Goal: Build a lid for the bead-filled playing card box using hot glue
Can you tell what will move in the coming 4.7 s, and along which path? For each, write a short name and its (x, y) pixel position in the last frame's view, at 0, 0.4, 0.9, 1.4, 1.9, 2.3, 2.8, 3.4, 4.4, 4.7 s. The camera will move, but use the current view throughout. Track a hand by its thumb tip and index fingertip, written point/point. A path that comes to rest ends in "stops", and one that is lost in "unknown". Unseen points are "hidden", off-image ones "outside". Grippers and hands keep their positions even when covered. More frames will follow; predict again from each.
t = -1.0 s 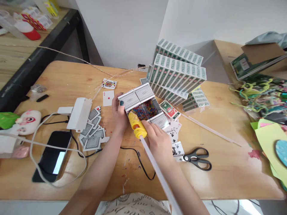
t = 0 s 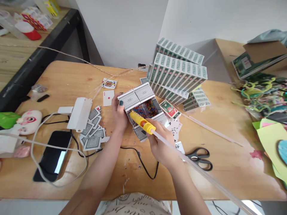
yellow hot glue gun: (143, 123) (144, 125) (141, 125) (141, 127) (202, 126) (194, 131) (191, 129) (193, 128) (207, 140) (207, 140)
bead-filled playing card box: (143, 109) (143, 110) (143, 109) (142, 109) (139, 111) (139, 114) (138, 116) (139, 116) (142, 121) (142, 120)
left hand: (122, 101)/(123, 96) (121, 101)/(122, 97) (122, 102)/(122, 97) (121, 101)/(120, 96) (113, 102)/(115, 101) (114, 105)/(117, 103) (115, 111)/(116, 107) (124, 113)/(120, 100) (117, 123)/(117, 116) (129, 107)/(132, 102)
right hand: (151, 133)/(145, 122) (150, 134)/(145, 124) (148, 134)/(143, 123) (147, 134)/(142, 123) (191, 130)/(189, 130) (186, 133)/(187, 131) (185, 131)/(184, 133) (188, 132)/(192, 130) (164, 122)/(168, 110) (159, 115)/(158, 104)

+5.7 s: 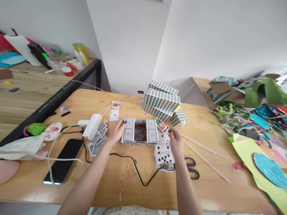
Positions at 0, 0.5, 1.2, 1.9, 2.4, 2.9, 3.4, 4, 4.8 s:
gray-backed playing card: hidden hidden (162, 150) (142, 124) stops
left hand: (126, 123)/(127, 117) (121, 124)/(125, 120) (119, 131)/(116, 129) (126, 121)/(128, 119) (126, 123)/(127, 116) stops
right hand: (170, 132)/(168, 128) (166, 157)/(162, 148) (168, 149)/(166, 151) (145, 129)/(141, 129) (144, 129)/(142, 123) (143, 127)/(143, 122) stops

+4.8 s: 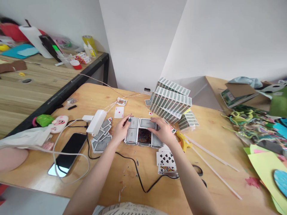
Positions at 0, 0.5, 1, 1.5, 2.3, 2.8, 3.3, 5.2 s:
bead-filled playing card box: (143, 133) (144, 133) (144, 133) (144, 133) (145, 136) (143, 131) (135, 122) (137, 118)
gray-backed playing card: (148, 124) (147, 124) (147, 124) (147, 124) (150, 124) (155, 125) (144, 117) (143, 130)
left hand: (130, 121)/(131, 115) (130, 121)/(131, 114) (130, 122)/(131, 114) (130, 122)/(131, 115) (138, 117)/(140, 111) (131, 128)/(128, 118) (124, 120)/(122, 110) (137, 133)/(138, 133)
right hand: (149, 128)/(150, 122) (148, 129)/(149, 122) (148, 129)/(148, 122) (149, 130)/(150, 119) (154, 129)/(156, 115) (157, 133)/(165, 122) (147, 123)/(152, 112) unknown

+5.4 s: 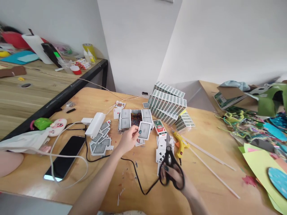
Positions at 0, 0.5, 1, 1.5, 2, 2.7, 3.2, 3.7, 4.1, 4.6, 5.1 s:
black-handled scissors: (170, 158) (146, 148) (138, 156) (137, 157) (136, 157) (135, 156) (135, 155) (136, 154) stops
gray-backed playing card: (144, 130) (137, 128) (132, 126) (137, 129) stops
left hand: (139, 133)/(139, 133) (134, 132)/(132, 133) (131, 131)/(128, 133) (134, 134)/(132, 141) stops
right hand: (166, 167)/(164, 173) (146, 155)/(145, 158) (141, 164)/(136, 166) (140, 163)/(137, 166) (140, 164)/(136, 166) (139, 163)/(136, 166) (139, 163)/(137, 165) (138, 160)/(137, 163) (137, 159)/(137, 163) stops

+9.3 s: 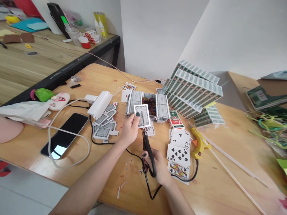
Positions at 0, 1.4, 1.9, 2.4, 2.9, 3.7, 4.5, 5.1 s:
black-handled scissors: (147, 145) (150, 145) (150, 145) (150, 145) (150, 144) (150, 143) (169, 138) (168, 131)
gray-backed playing card: (142, 116) (147, 123) (147, 123) (146, 123) (146, 123) (144, 123) (146, 125) (154, 133)
left hand: (139, 116)/(137, 124) (143, 120)/(138, 128) (143, 121)/(137, 129) (143, 121)/(137, 129) (142, 120)/(137, 129) (144, 121)/(138, 129) (147, 121)/(143, 129) (156, 132)/(152, 137)
right hand: (140, 151)/(144, 159) (147, 152)/(146, 162) (146, 152)/(146, 161) (145, 151)/(147, 160) (145, 150)/(147, 160) (142, 150)/(148, 160) (163, 148)/(157, 157) (170, 139)/(168, 139)

